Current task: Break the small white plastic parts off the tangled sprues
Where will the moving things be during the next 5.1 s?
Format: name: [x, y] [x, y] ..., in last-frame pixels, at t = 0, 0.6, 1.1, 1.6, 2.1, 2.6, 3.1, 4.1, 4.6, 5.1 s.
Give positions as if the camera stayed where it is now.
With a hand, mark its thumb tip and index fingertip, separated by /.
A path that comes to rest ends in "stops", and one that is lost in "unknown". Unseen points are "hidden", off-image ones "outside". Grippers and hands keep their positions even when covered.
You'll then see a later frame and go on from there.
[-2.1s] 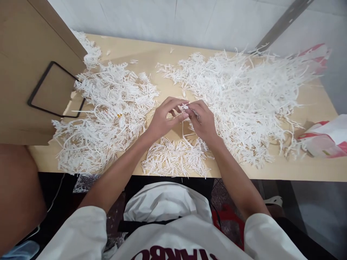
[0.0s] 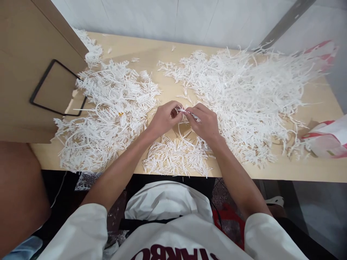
left hand: [181, 113]/[183, 112] [177, 113]/[174, 117] [182, 111]/[186, 103] [184, 115]/[184, 111] [184, 108]/[182, 113] [182, 105]/[182, 99] [184, 112]/[184, 112] [173, 97]/[175, 97] [189, 116]/[191, 110] [187, 111]/[186, 114]
right hand: [187, 113]/[185, 112] [186, 115]/[185, 118] [189, 111]/[186, 109] [189, 113]/[186, 114] [188, 116]/[187, 119] [185, 113]/[188, 102] [186, 115]/[185, 115] [189, 112]/[187, 112] [190, 111]/[193, 109] [185, 114]/[186, 117]

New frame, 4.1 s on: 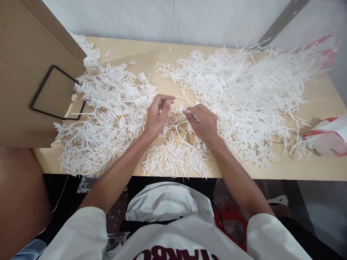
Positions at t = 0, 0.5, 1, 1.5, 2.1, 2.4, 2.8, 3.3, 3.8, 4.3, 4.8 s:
small metal clipper: [195, 117] [194, 115] [189, 116] [191, 117] [192, 119] [191, 121] [192, 120] [189, 122] [189, 122] [195, 114] [191, 109]
left hand: [169, 99]/[172, 98] [186, 117]/[188, 110] [184, 112]/[184, 114] [174, 102]/[174, 95] [190, 122]/[185, 118] [186, 113]/[182, 114] [168, 100]/[169, 98] [183, 112]/[181, 114] [161, 93]/[163, 98] [187, 114]/[184, 107] [180, 109]/[178, 105]
right hand: [186, 113]/[184, 113] [187, 112]/[190, 110] [183, 115]/[184, 118] [182, 114]/[186, 118] [186, 116]/[189, 121] [182, 117]/[187, 124] [182, 115]/[186, 120] [182, 117]/[183, 123] [180, 119]/[180, 121] [184, 111]/[182, 109] [184, 111]/[186, 109]

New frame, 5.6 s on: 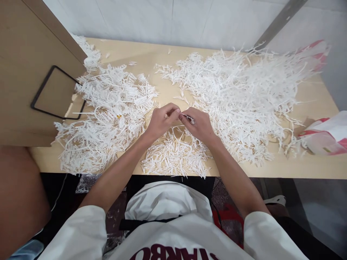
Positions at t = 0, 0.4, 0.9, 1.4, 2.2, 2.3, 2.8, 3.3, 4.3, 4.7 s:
small metal clipper: [189, 118] [190, 120] [192, 114] [187, 118] [194, 108] [194, 112] [190, 111] [189, 114] [187, 118] [193, 112]
white branched plastic sprue: [178, 121] [177, 119] [181, 118] [176, 118] [181, 115] [182, 114] [180, 115] [181, 117] stops
left hand: [179, 111]/[181, 115] [172, 105]/[173, 108] [182, 114]/[184, 108] [177, 112]/[176, 112] [172, 103]/[175, 96] [180, 108]/[182, 99] [182, 112]/[181, 110] [181, 110]/[181, 113] [181, 110]/[179, 115] [169, 102]/[171, 96]
right hand: [181, 116]/[180, 118] [183, 116]/[182, 119] [184, 111]/[180, 110] [181, 115]/[178, 114] [187, 107]/[184, 103] [186, 109]/[182, 103] [183, 112]/[181, 105] [180, 115]/[183, 113] [179, 116]/[182, 121] [183, 111]/[182, 112]

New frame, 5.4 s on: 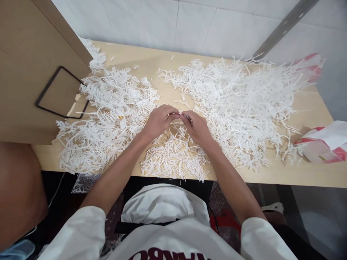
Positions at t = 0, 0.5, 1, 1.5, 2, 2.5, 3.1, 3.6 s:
small metal clipper: [189, 119] [188, 123] [192, 119] [190, 122] [188, 122] [191, 121] [192, 120] [200, 116]
left hand: [178, 116]/[178, 117] [180, 117]/[180, 120] [175, 109]/[179, 105] [183, 118]/[184, 119] [185, 119]/[185, 117] [168, 105]/[169, 101] [179, 117]/[181, 118] [165, 105]/[171, 102]
right hand: [182, 118]/[180, 117] [179, 122]/[180, 127] [180, 119]/[187, 126] [180, 123]/[187, 127] [181, 121]/[182, 123] [180, 120]/[183, 123] [182, 116]/[187, 126] [190, 109]/[190, 119]

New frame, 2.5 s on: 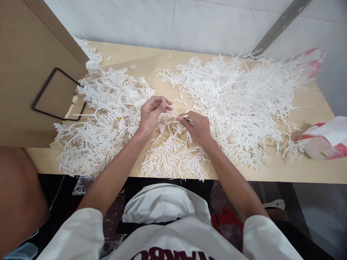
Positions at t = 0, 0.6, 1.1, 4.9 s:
small metal clipper: [189, 121] [190, 120] [198, 115] [168, 112]
white branched plastic sprue: [176, 124] [179, 124] [182, 120] [176, 113]
left hand: [166, 105]/[166, 100] [177, 116]/[179, 118] [163, 104]/[169, 102] [179, 112]/[175, 114]
right hand: [178, 119]/[181, 123] [180, 116]/[185, 126] [188, 109]/[188, 118] unknown

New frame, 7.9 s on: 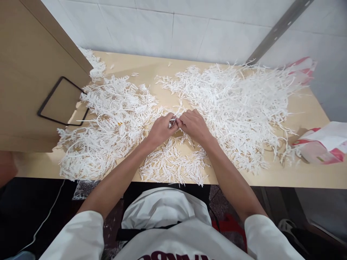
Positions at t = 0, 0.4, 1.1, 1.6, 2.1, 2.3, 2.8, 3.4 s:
small metal clipper: [172, 123] [167, 118] [169, 120] [164, 114] [170, 120] [171, 121] [162, 112] [165, 113]
left hand: [177, 122]/[173, 125] [169, 120]/[168, 120] [176, 120]/[172, 120] [173, 113]/[170, 114] [175, 119]/[174, 118] [174, 119]/[174, 118] [169, 111]/[167, 111] [174, 116]/[169, 114]
right hand: [178, 119]/[182, 125] [179, 118]/[182, 124] [176, 121]/[182, 127] [181, 116]/[180, 110] [179, 119]/[184, 128] [179, 120]/[184, 129] [181, 115]/[180, 114] [177, 121]/[177, 120]

